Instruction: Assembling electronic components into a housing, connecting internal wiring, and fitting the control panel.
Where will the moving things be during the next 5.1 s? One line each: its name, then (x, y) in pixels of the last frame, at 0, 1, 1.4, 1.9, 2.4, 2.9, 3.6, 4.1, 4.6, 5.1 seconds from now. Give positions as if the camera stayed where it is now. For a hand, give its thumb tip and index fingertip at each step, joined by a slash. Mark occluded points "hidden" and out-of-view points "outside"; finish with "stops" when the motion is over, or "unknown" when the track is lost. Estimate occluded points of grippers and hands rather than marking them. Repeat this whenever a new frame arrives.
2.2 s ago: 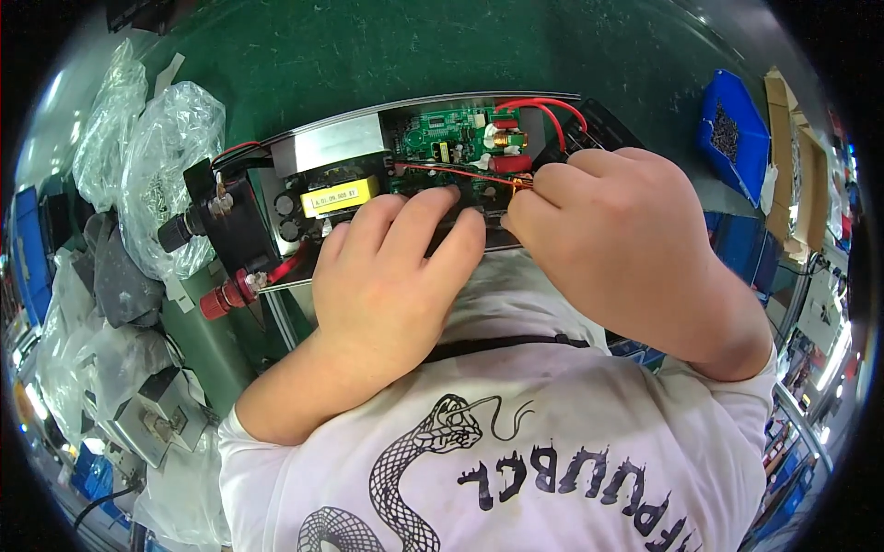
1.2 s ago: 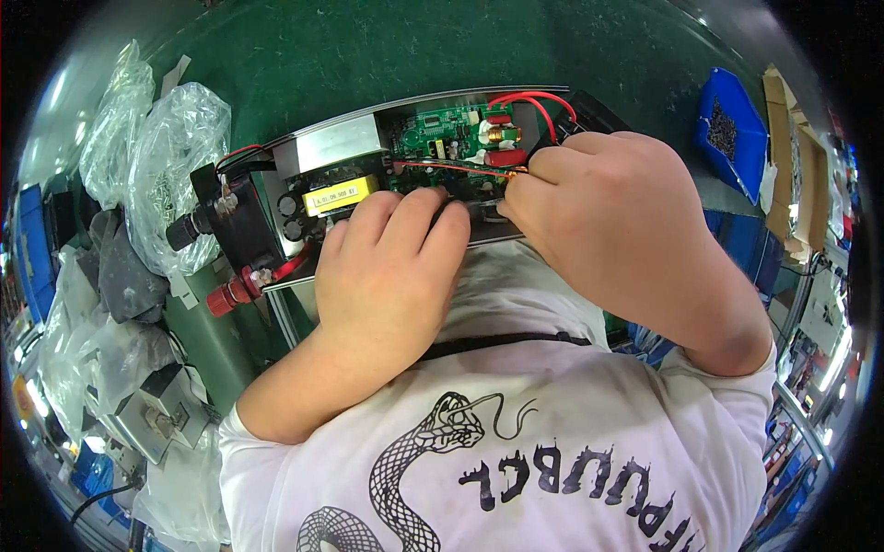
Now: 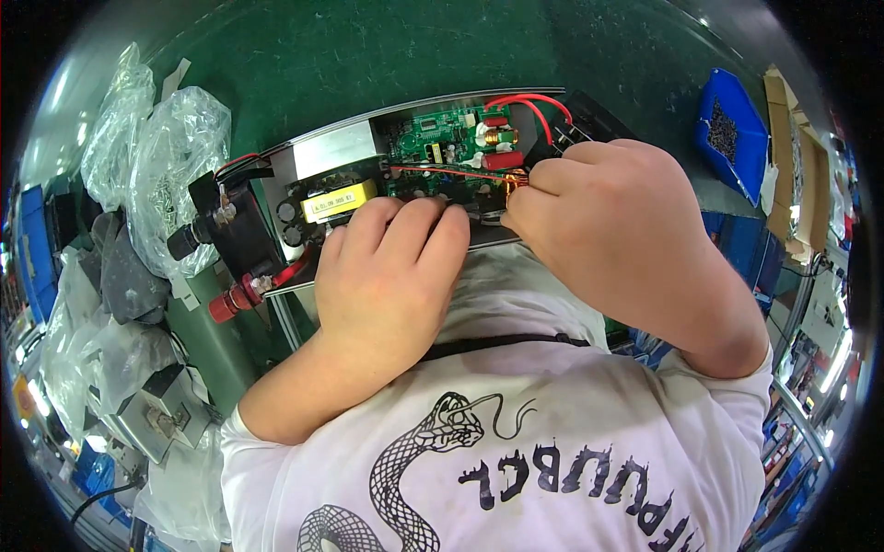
metal tweezers: (496, 215) (487, 216) (487, 213) (484, 219) (490, 215) (487, 216) (506, 213) (508, 213) (507, 220) (549, 205)
left hand: (443, 254)/(454, 216) (445, 256)/(456, 214) (442, 260)/(455, 223) (443, 258)/(456, 221) (444, 255)/(462, 205) (442, 251)/(460, 206) (445, 263)/(460, 233) (458, 257)/(468, 226) (456, 260)/(469, 233) (450, 246)/(464, 223)
right hand: (540, 225)/(547, 221) (547, 229)/(549, 227) (547, 223)/(551, 222) (543, 228)/(555, 230) (550, 228)/(551, 225) (549, 226)/(549, 223) (551, 225)/(564, 218) (561, 225)/(557, 217) (570, 232)/(568, 227) (590, 214)/(585, 200)

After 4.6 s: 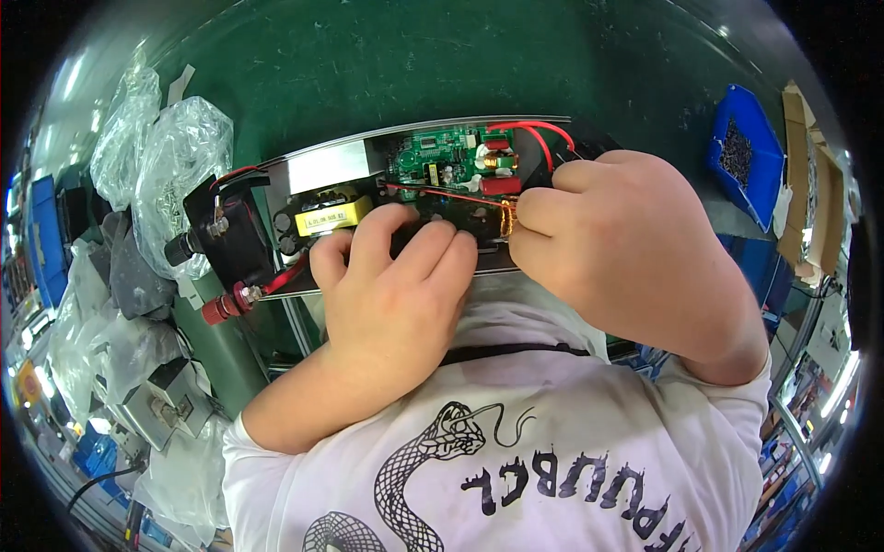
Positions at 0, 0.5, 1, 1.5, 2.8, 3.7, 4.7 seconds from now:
open black power inverter: (401, 203) (403, 197) (418, 195) (416, 176) (401, 172) (394, 178) (391, 169)
open black power inverter: hidden hidden hidden hidden (742, 53) (764, 79) (764, 79)
metal tweezers: (497, 241) (542, 232) (652, 97) (670, 180) stops
left hand: (448, 276)/(462, 250) (443, 262)/(458, 240) (442, 259)/(450, 237) (465, 245)/(475, 228) (440, 351)/(431, 360) (413, 239)/(416, 219) (312, 316)/(314, 315)
right hand: (564, 254)/(562, 249) (585, 238)/(579, 224) (627, 121)/(633, 87) outside (752, 105)/(767, 108) (471, 238)/(463, 212) (512, 235)/(495, 207)

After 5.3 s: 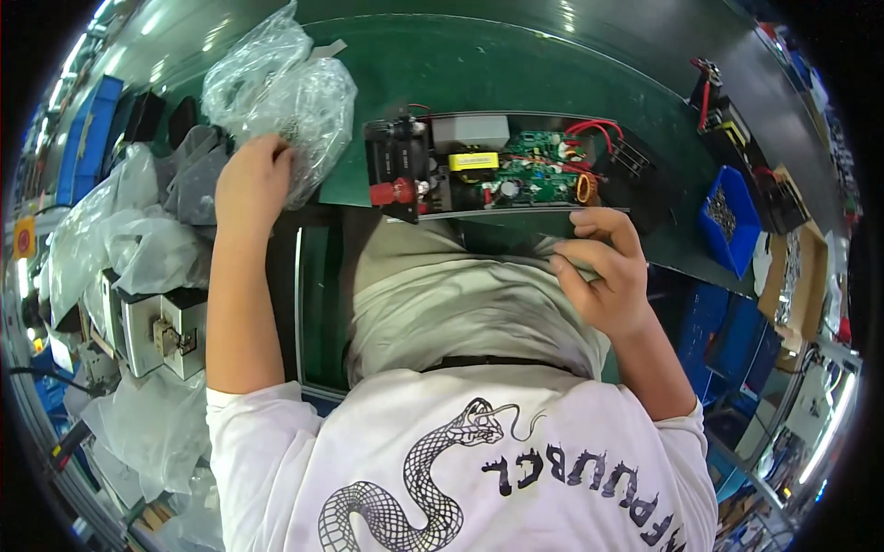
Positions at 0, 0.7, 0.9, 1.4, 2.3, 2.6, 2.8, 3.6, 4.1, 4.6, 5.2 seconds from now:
open black power inverter: (508, 166) (508, 166) (508, 166) (508, 166) (510, 172) (507, 167) (505, 162) (513, 164) (501, 139) outside outside
small screw: hidden (466, 272) (470, 272) (470, 254) hidden hidden hidden hidden hidden hidden hidden
left hand: (290, 153)/(283, 152) (458, 286)/(452, 279) (458, 283)/(458, 275) (453, 274)/(463, 264) (462, 305)/(424, 328) (459, 301)/(417, 322) (453, 289)/(411, 313) (440, 280)/(398, 297) (442, 275)/(404, 291) (458, 268)/(419, 280) (441, 254)/(409, 271)
right hand: (558, 263)/(559, 249) (480, 293)/(477, 280) (480, 289)/(478, 274) (477, 273)/(476, 257) (479, 245)/(463, 220) (471, 230)/(474, 224) (474, 222)/(498, 245) (484, 225)/(492, 207) (492, 202)/(503, 193) outside (731, 128)/(744, 135)

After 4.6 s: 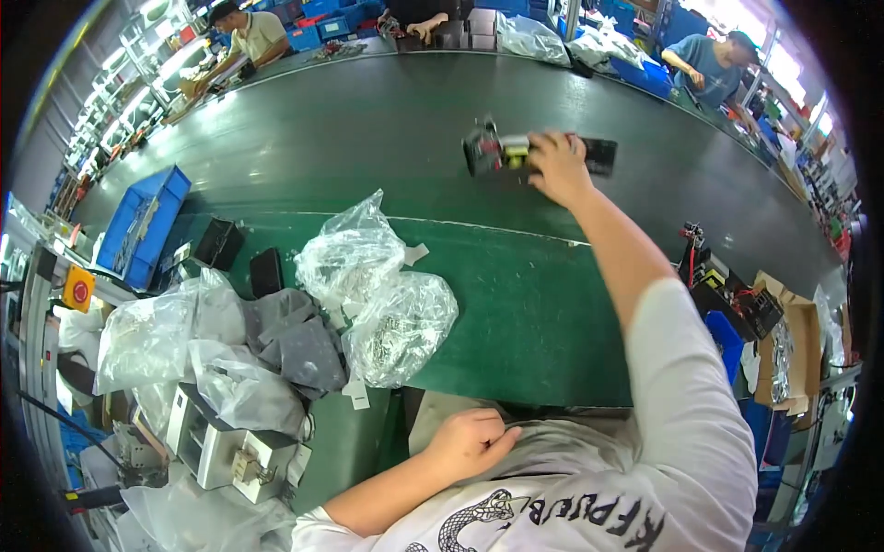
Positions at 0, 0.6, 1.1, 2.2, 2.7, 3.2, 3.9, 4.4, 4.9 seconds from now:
open black power inverter: (533, 155) (545, 95) (545, 95) hidden hidden hidden hidden hidden hidden
open black power inverter: (725, 290) (728, 278) (710, 270) (557, 374) (565, 383) (564, 374) (550, 374) (546, 374) (548, 381)
left hand: (515, 432)/(486, 442) (499, 422)/(475, 435) (491, 421)/(469, 433) (410, 372)/(464, 346) (496, 382)/(490, 367) (531, 364)/(508, 348) (478, 365)/(472, 327) (484, 440)/(428, 341) (487, 439)/(438, 351)
right hand: (530, 184)/(528, 162) (710, 271)/(721, 270) (712, 302)/(721, 291) (569, 405)/(582, 398) (572, 409)/(583, 405) (566, 411)/(577, 397) (560, 406)/(571, 388) (568, 399)/(572, 396) (569, 406)/(577, 403)

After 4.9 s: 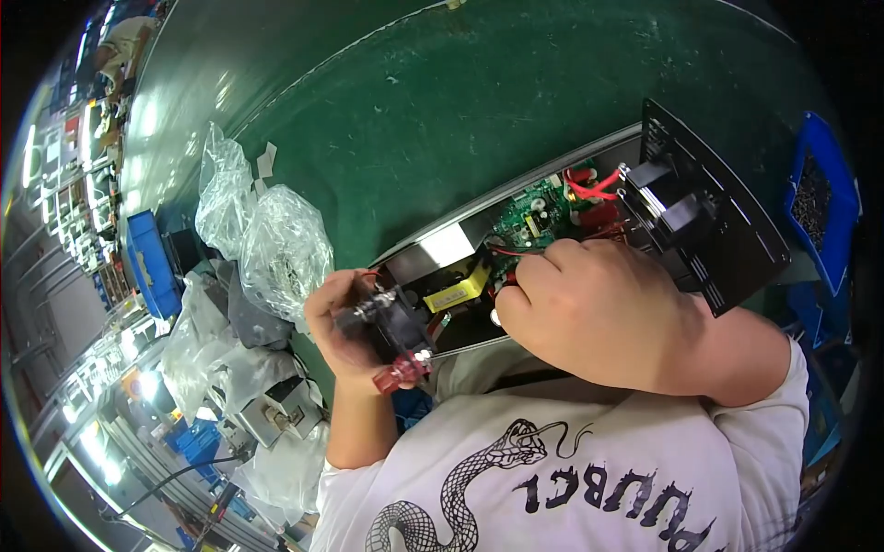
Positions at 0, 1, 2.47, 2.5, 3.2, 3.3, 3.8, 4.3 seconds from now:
open black power inverter: (508, 262) (542, 261) (569, 253) (570, 252) (579, 243) (580, 243) (559, 251) (587, 228)
left hand: (413, 380)/(328, 277) (461, 348)/(348, 277) (405, 299)/(372, 299) (405, 298)/(372, 298) (409, 294)/(376, 292) (409, 293)/(376, 290) (409, 292)/(374, 282) (404, 273)/(356, 251)
right hand: (541, 312)/(552, 310) (545, 327)/(558, 324) (695, 416)/(717, 367) (700, 422)/(725, 369) (711, 425)/(729, 348) (712, 419)/(726, 345) (671, 384)/(656, 291) (573, 302)/(621, 285)

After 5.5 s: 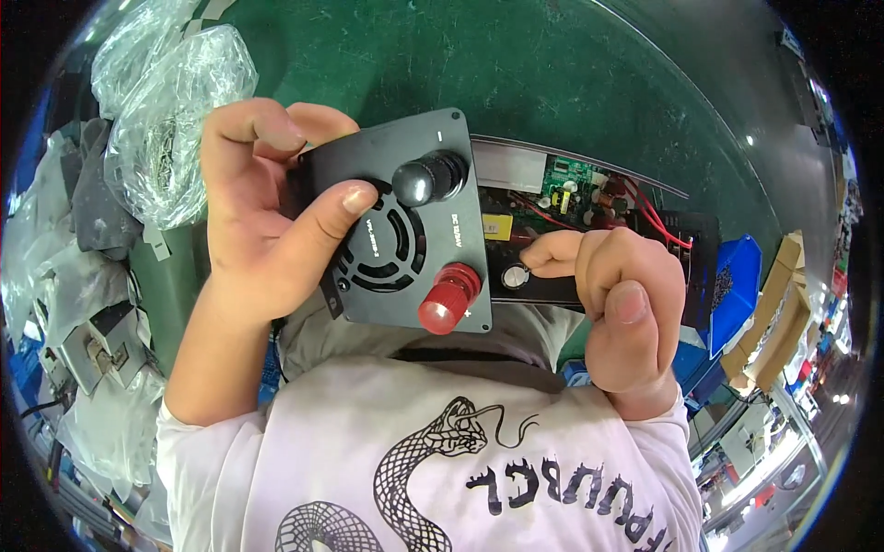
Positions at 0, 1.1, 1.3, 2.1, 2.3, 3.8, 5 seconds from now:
open black power inverter: (541, 225) (541, 222) (536, 222) (536, 222) (536, 222) (510, 172) (511, 170)
left hand: (363, 197)/(287, 126) (289, 128)/(281, 51) (233, 152)/(205, 100) (255, 270)/(251, 274) (312, 304)/(313, 316) (456, 263)/(477, 255) (454, 254)/(487, 236)
right hand: (636, 295)/(589, 299) (497, 417)/(524, 418) (712, 283)/(733, 263) (728, 262)/(730, 256) (730, 268)/(731, 267) (519, 267)/(520, 255) (527, 261)/(531, 250)

